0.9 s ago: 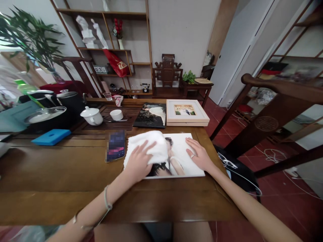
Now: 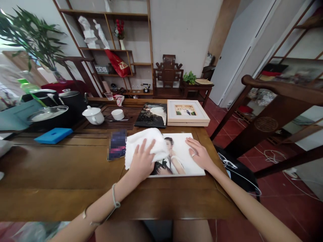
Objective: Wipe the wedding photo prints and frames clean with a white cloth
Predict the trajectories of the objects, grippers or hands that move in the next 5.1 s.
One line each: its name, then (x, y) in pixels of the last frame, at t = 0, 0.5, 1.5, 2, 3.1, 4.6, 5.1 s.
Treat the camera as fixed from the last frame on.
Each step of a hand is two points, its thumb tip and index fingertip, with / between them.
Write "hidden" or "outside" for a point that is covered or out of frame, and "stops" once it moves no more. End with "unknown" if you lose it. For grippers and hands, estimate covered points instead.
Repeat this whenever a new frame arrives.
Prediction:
white cloth: (146, 147) (153, 147) (153, 138) (165, 151) (179, 174) (171, 136) (156, 173)
left hand: (152, 161)/(155, 158) (155, 163)/(161, 159) (155, 148)/(159, 146) (167, 166)/(171, 161) (187, 188)/(185, 177) (175, 140)/(174, 140) (153, 190)/(161, 188)

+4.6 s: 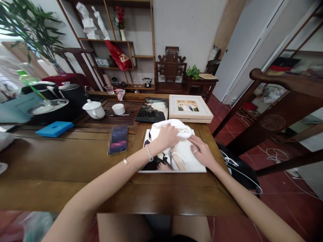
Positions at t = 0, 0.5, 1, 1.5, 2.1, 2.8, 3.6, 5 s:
white cloth: (172, 132) (156, 169) (151, 132) (150, 155) (150, 144) (152, 135) (151, 136) (163, 141)
left hand: (176, 137)/(175, 136) (152, 186)/(161, 184) (151, 143)/(158, 140) (145, 172)/(158, 168) (149, 159)/(155, 158) (156, 147)/(159, 144) (154, 148)/(158, 145) (169, 154)/(171, 150)

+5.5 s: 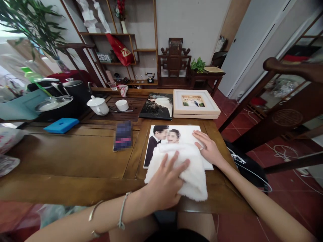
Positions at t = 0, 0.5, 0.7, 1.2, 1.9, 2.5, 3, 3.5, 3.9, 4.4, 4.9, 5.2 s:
white cloth: (178, 169) (176, 143) (182, 167) (183, 162) (165, 146) (171, 152) (176, 148) (179, 153) (175, 135) (175, 144) (177, 142) (175, 130)
left hand: (180, 192)/(181, 183) (182, 161)/(182, 155) (190, 188)/(189, 177) (189, 172)/(188, 166) (165, 162)/(171, 160) (177, 172)/(180, 164) (188, 162)/(186, 154) (188, 170)/(187, 162) (183, 149)/(183, 145) (182, 158)/(184, 154) (185, 154)/(185, 151) (181, 139)/(182, 138)

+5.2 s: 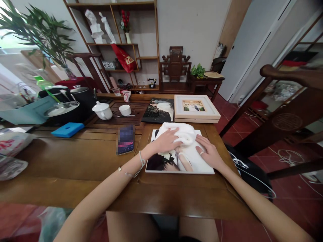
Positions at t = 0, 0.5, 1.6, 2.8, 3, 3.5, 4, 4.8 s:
white cloth: (177, 134) (178, 131) (158, 135) (185, 170) (177, 142) (185, 161) (154, 145) (179, 132)
left hand: (182, 143)/(183, 142) (186, 137)/(183, 136) (168, 143)/(169, 140) (192, 191)/(191, 183) (187, 156)/(184, 154) (198, 180)/(193, 174) (167, 157)/(167, 154) (187, 145)/(186, 141)

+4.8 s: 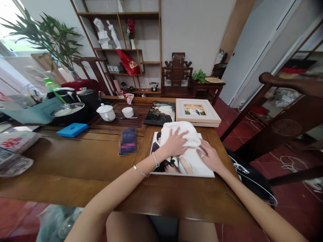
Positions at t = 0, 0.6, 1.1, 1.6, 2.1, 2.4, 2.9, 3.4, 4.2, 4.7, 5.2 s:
white cloth: (181, 135) (171, 138) (168, 180) (169, 141) (180, 142) (180, 150) (186, 135) (185, 172) (166, 151) (180, 152) (158, 142)
left hand: (188, 148)/(187, 144) (180, 149)/(180, 146) (170, 199)/(176, 195) (178, 155)/(177, 153) (188, 156)/(186, 153) (191, 162)/(188, 159) (199, 137)/(193, 138) (194, 188)/(192, 179) (170, 163)/(176, 159) (183, 169)/(186, 168) (163, 156)/(167, 152)

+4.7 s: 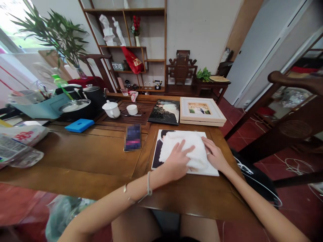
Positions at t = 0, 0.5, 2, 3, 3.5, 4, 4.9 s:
white cloth: (184, 150) (163, 139) (154, 137) (150, 156) (161, 160) (158, 156) (149, 155)
white wedding photo print with wooden stand: (184, 152) (184, 152) (185, 150) (227, 146) (207, 155) (199, 156) (187, 154)
left hand: (187, 167)/(190, 165) (167, 153)/(171, 150) (152, 150)/(154, 154) (150, 173)/(163, 165) (171, 180)/(172, 171) (166, 175)/(161, 170) (148, 169)/(151, 173)
right hand: (204, 149)/(197, 140) (202, 148)/(197, 140) (185, 167)/(172, 160) (237, 164)/(240, 155) (213, 166)/(217, 159) (205, 168)/(210, 159) (212, 179)/(214, 164)

